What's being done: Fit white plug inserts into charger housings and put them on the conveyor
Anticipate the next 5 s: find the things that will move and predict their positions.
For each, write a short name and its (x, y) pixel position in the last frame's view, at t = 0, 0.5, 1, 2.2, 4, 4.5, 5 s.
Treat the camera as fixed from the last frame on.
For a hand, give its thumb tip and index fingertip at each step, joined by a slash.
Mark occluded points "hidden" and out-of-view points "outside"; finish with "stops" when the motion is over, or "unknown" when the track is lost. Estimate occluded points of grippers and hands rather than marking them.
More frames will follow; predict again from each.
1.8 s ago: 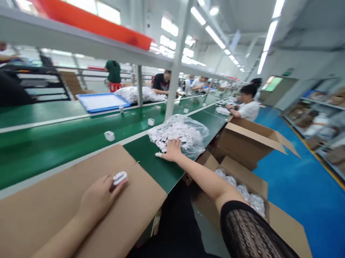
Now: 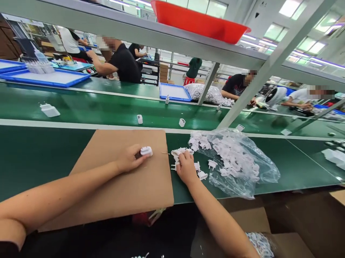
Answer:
white charger housing: (146, 151) (111, 110) (100, 111) (100, 111) hidden hidden hidden
white charger housing: (140, 119) (140, 119) hidden (134, 157) hidden (135, 138) (134, 113)
white plug insert: (146, 149) (111, 108) (99, 108) (99, 108) hidden hidden hidden
handful of white plug inserts: (186, 162) (177, 155) (184, 157) stops
white plug insert: hidden hidden (157, 137) (133, 153) hidden (135, 136) (133, 109)
white plug insert: hidden hidden (165, 152) hidden hidden hidden (191, 215)
left hand: (147, 154)/(145, 150) (121, 114)/(115, 115) unknown
right hand: (179, 163)/(174, 154) (184, 154)/(183, 149) (161, 140)/(165, 136) (139, 153)/(135, 153) (164, 198)/(167, 187) unknown

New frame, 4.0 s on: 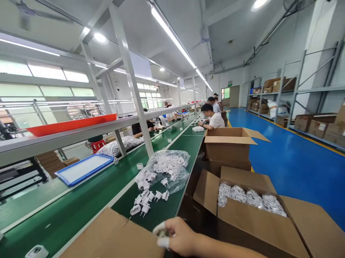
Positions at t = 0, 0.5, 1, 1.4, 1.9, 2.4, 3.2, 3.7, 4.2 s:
white charger housing: hidden (84, 239) (53, 230) (36, 245) stops
white charger housing: (37, 252) (37, 252) (37, 252) outside hidden hidden outside outside outside
white plug insert: hidden (82, 233) (50, 225) (31, 240) stops
white plug insert: hidden hidden (179, 224) (138, 210) (131, 239) (124, 244) outside stops

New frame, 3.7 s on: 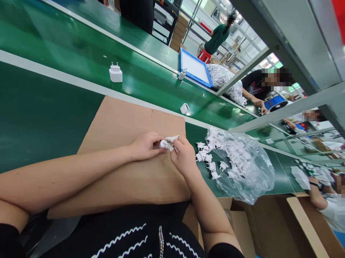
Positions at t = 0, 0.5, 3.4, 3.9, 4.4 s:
white charger housing: (163, 144) (167, 145) hidden hidden (73, 60)
white charger housing: (185, 108) (185, 108) hidden hidden (131, 86)
right hand: (173, 147)/(167, 144) (173, 149)/(166, 147) (201, 160)/(201, 153) (200, 159)/(199, 152) (202, 162)/(201, 157)

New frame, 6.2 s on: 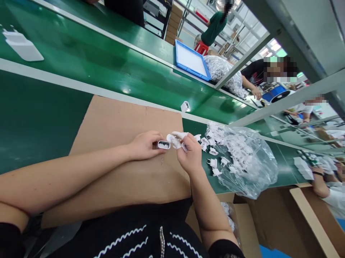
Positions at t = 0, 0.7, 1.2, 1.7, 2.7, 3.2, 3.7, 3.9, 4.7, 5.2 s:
white charger housing: (163, 145) (162, 145) (163, 145) (163, 144) (151, 93) (129, 85) stops
white charger housing: (185, 106) (185, 106) (185, 106) (185, 106) (185, 106) (172, 115) (156, 126) (148, 131) (166, 142) (165, 141)
white plug insert: (174, 140) (168, 146) (168, 145) (166, 143) (151, 91) (128, 80) stops
white plug insert: hidden hidden hidden hidden (171, 138) (157, 133) (161, 141) (174, 136) (180, 144) (172, 143)
left hand: (166, 151)/(165, 146) (166, 150)/(163, 148) (166, 150)/(162, 149) (166, 149)/(162, 144) (168, 99)/(163, 102) unknown
right hand: (177, 142)/(171, 136) (172, 148)/(166, 145) (173, 149)/(166, 146) (171, 149)/(165, 148) (171, 145)/(176, 134) (165, 147)/(171, 138) (168, 146)/(167, 141) (177, 138)/(176, 135) (178, 141)/(178, 137) (173, 143)/(175, 136)

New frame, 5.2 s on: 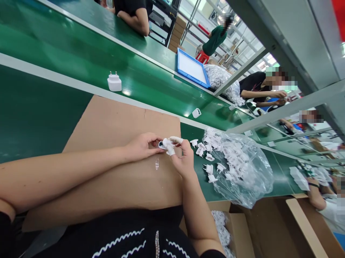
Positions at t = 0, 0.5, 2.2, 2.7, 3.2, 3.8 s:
white charger housing: (162, 145) (163, 145) (163, 94) stops
white charger housing: (196, 113) (196, 113) (164, 98) (154, 115) (142, 135) (157, 144)
white plug insert: (168, 146) (167, 146) (145, 81) stops
white plug insert: hidden hidden (177, 134) (172, 143) (170, 145) (160, 144)
left hand: (165, 151)/(164, 144) (164, 150)/(165, 141) (173, 103)/(175, 102) unknown
right hand: (170, 146)/(171, 139) (170, 148)/(165, 143) (176, 138)/(176, 137) (169, 146)/(172, 144) (171, 146)/(170, 142) (162, 145)/(157, 138)

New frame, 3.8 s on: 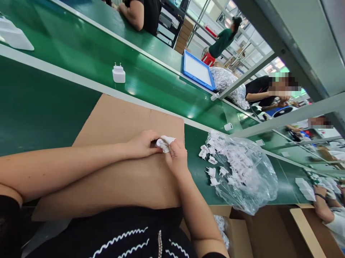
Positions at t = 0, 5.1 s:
white charger housing: (160, 144) (142, 66)
white plug insert: (164, 145) (141, 60)
left hand: (165, 150)/(160, 146) (196, 69)/(195, 78)
right hand: (166, 146)/(161, 138) (205, 137)/(200, 136)

